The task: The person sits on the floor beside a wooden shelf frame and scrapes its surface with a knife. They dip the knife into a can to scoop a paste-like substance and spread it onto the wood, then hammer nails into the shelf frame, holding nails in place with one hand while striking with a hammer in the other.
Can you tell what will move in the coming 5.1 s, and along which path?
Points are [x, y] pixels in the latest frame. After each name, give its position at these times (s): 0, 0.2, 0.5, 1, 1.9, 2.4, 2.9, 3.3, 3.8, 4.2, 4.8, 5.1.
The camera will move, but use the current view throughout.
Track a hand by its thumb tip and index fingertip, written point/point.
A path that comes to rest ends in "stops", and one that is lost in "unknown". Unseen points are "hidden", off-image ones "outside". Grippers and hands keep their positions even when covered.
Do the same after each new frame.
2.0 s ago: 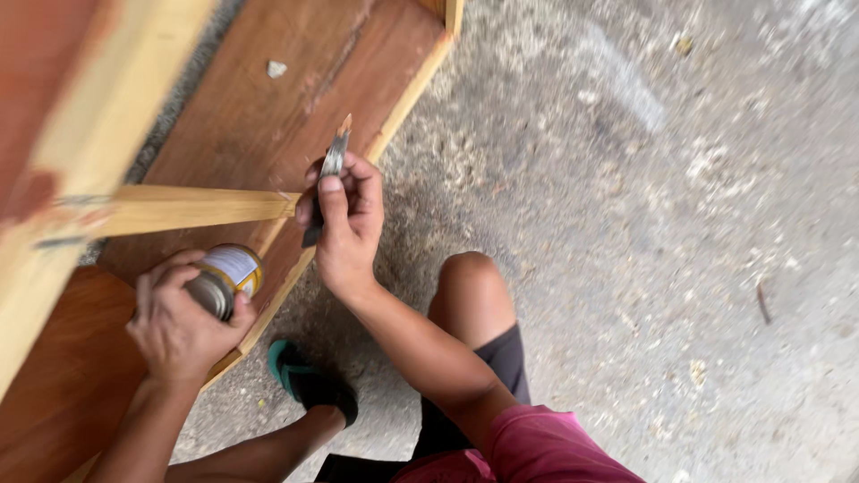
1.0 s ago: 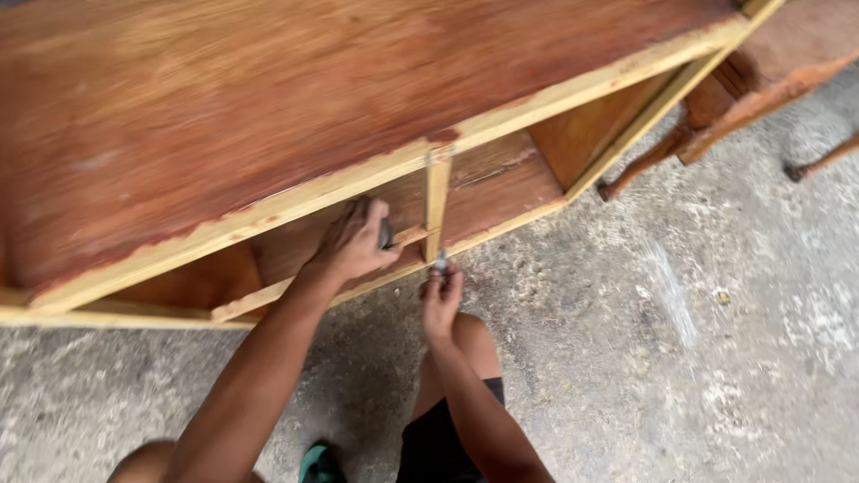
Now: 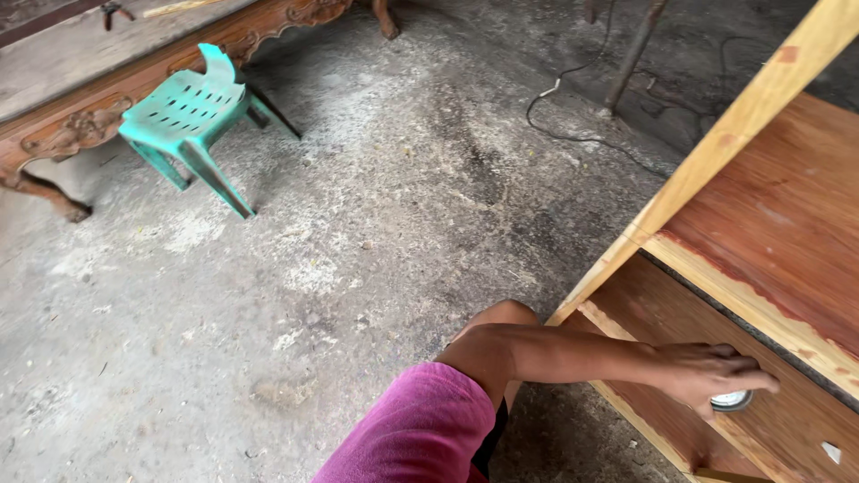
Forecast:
small tin can with yellow label: [729, 397] [724, 400] [733, 379] [760, 404] [741, 429] [749, 428] [731, 434] outside outside outside stops
knife with black handle: outside [777, 469] [777, 462] [773, 447] outside outside outside outside outside outside hidden hidden
left hand: [711, 428]/[788, 392] [743, 440]/[782, 406] [774, 414]/[796, 378] [745, 411]/[758, 392] [677, 407]/[734, 383] [683, 416]/[724, 370] [644, 432]/[700, 417] outside/[783, 465] [798, 370]/[829, 262] [321, 380]/[323, 330] [195, 460]/[188, 444] [191, 200]/[190, 194]

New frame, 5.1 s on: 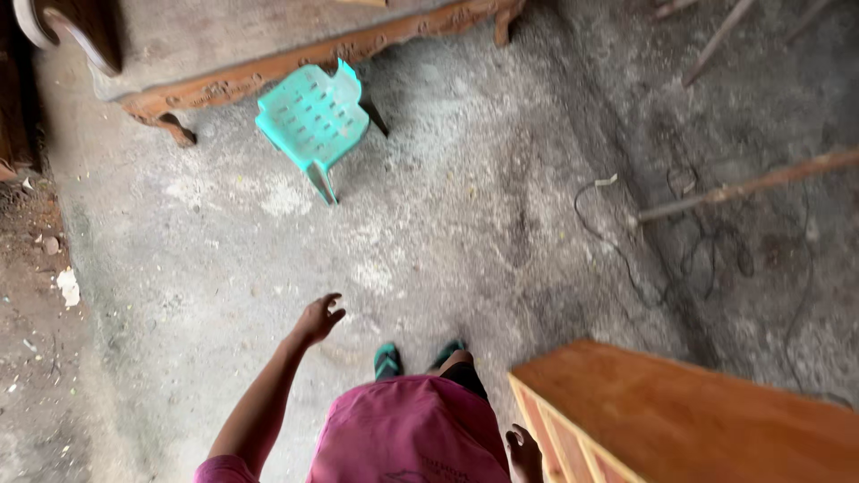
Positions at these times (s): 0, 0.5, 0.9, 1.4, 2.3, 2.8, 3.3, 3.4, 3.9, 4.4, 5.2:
thin dark metal nail punch: hidden outside outside outside outside [309, 109] [356, 277] [366, 303] [459, 462] outside outside
left hand: [352, 306]/[344, 285] [296, 284]/[279, 282] [309, 209]/[295, 212] [275, 193]/[263, 205] [480, 175]/[479, 198] [409, 178]/[404, 196] [354, 276]/[350, 276] [363, 306]/[359, 304] [452, 455]/[444, 454] outside outside
right hand: [501, 403]/[506, 395] [516, 239]/[521, 245] [470, 47]/[475, 47] outside [321, 6]/[330, 9] [316, 97]/[324, 99] [357, 242]/[360, 240] [364, 269]/[366, 266] [300, 482]/outside outside outside

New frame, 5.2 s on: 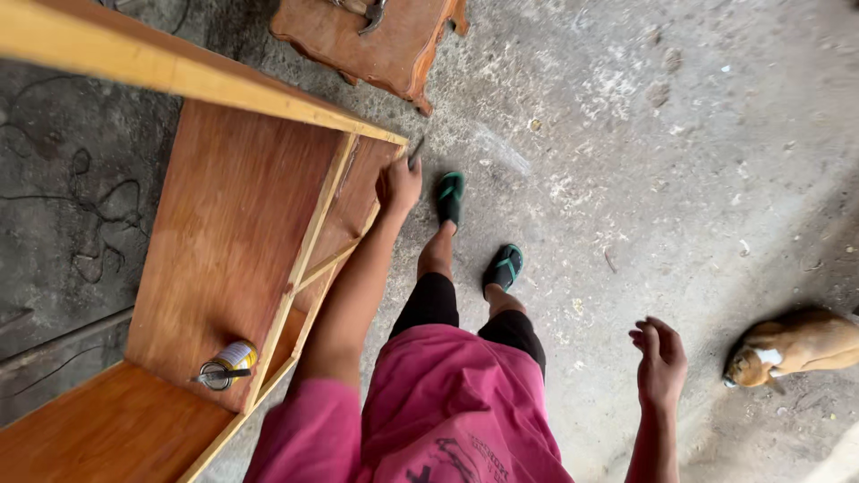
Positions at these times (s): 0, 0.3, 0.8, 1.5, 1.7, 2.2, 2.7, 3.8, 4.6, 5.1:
thin dark metal nail punch: [415, 153] [388, 46] [439, 117] [520, 230] [498, 248] [408, 221] [417, 245] [391, 221] stops
claw hammer with taped wooden handle: [354, 7] [354, 7] [355, 14] [539, 253] [499, 277] [475, 315] [454, 311] [430, 269] stops
left hand: [420, 155]/[412, 162] [394, 60]/[373, 45] [365, 43]/[365, 34] [517, 248]/[512, 256] [495, 265]/[492, 275] [399, 227]/[401, 230] [409, 248]/[412, 243] [378, 218]/[378, 215] [374, 214]/[375, 213] [370, 213]/[374, 215]
right hand: [646, 327]/[642, 317] [529, 381]/[528, 381] [545, 327]/[546, 321] [485, 294]/[519, 280] [458, 307]/[477, 302] [442, 335]/[446, 335] [427, 323]/[432, 322] [405, 277]/[408, 277] stops

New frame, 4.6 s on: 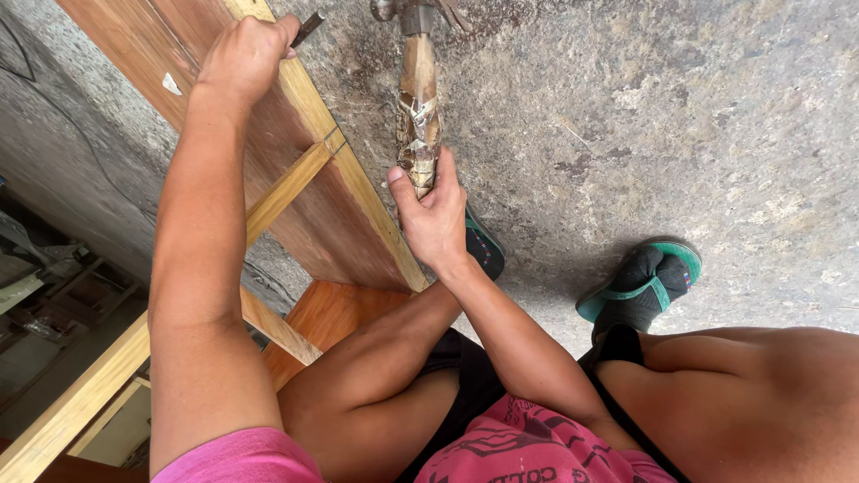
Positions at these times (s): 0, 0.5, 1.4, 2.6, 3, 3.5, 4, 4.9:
thin dark metal nail punch: [305, 31] [313, 40] [311, 44] [312, 52] [212, 43] [294, 110] [199, 73] [209, 44]
claw hammer with taped wooden handle: [419, 105] [439, 97] [388, 111] [399, 116] [447, 99] [436, 161] [442, 133] [455, 120]
left hand: [284, 48]/[284, 42] [279, 50]/[292, 46] [285, 55]/[292, 54] [288, 59]/[291, 63] [225, 67]/[224, 60] [294, 129]/[290, 122] [217, 89]/[213, 82] [226, 58]/[215, 40]
right hand: [393, 169]/[413, 158] [406, 149]/[413, 151] [383, 157]/[396, 162] [388, 158]/[404, 165] [409, 159]/[424, 146] [414, 200]/[423, 191] [416, 175]/[423, 171] [431, 171]/[449, 167]

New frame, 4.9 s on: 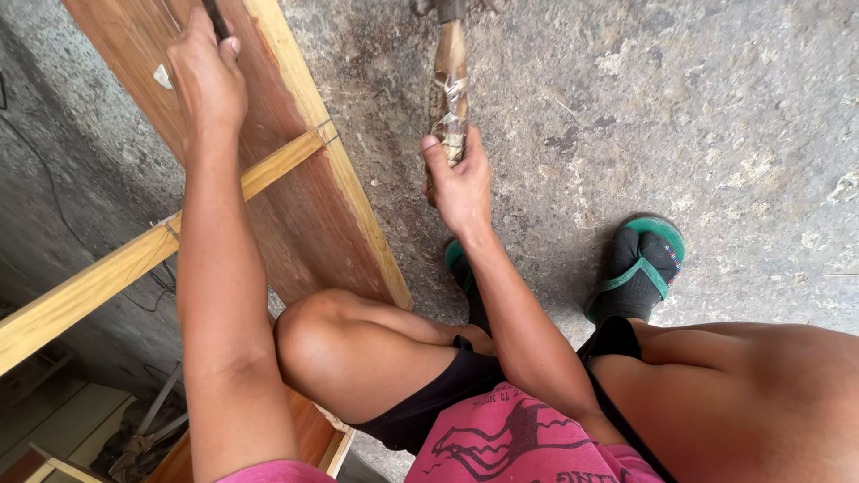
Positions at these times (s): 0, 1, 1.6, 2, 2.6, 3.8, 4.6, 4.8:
thin dark metal nail punch: [216, 20] [218, 9] outside outside outside outside outside hidden
claw hammer with taped wooden handle: [448, 91] [486, 83] [428, 52] [422, 49] [405, 49] [400, 42] [408, 39] [424, 49]
left hand: [230, 37]/[222, 17] [209, 39]/[202, 13] outside outside outside [257, 1]/outside outside unknown
right hand: [426, 139]/[441, 143] [459, 127]/[469, 134] [405, 109]/[419, 112] [403, 111]/[422, 114] [388, 106]/[412, 92] [375, 76]/[390, 85] [390, 68]/[400, 83] [399, 65]/[410, 78]

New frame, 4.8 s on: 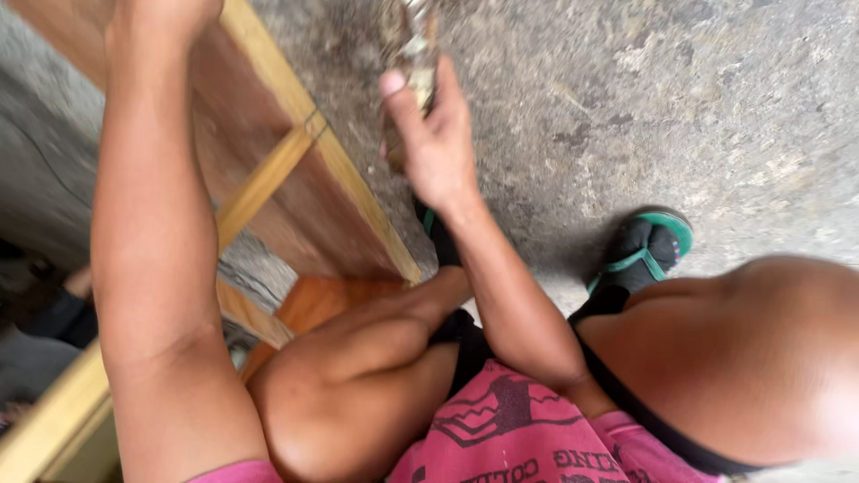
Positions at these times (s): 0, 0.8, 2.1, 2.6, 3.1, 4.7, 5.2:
claw hammer with taped wooden handle: [413, 51] outside [320, 111] [310, 130] [311, 258] [727, 387] [578, 275]
right hand: [386, 78]/[399, 81] [433, 44]/[467, 28] [328, 124]/[358, 124] [319, 142]/[336, 142] [335, 294]/[350, 250] [711, 421]/[743, 409] [632, 304]/[636, 269]

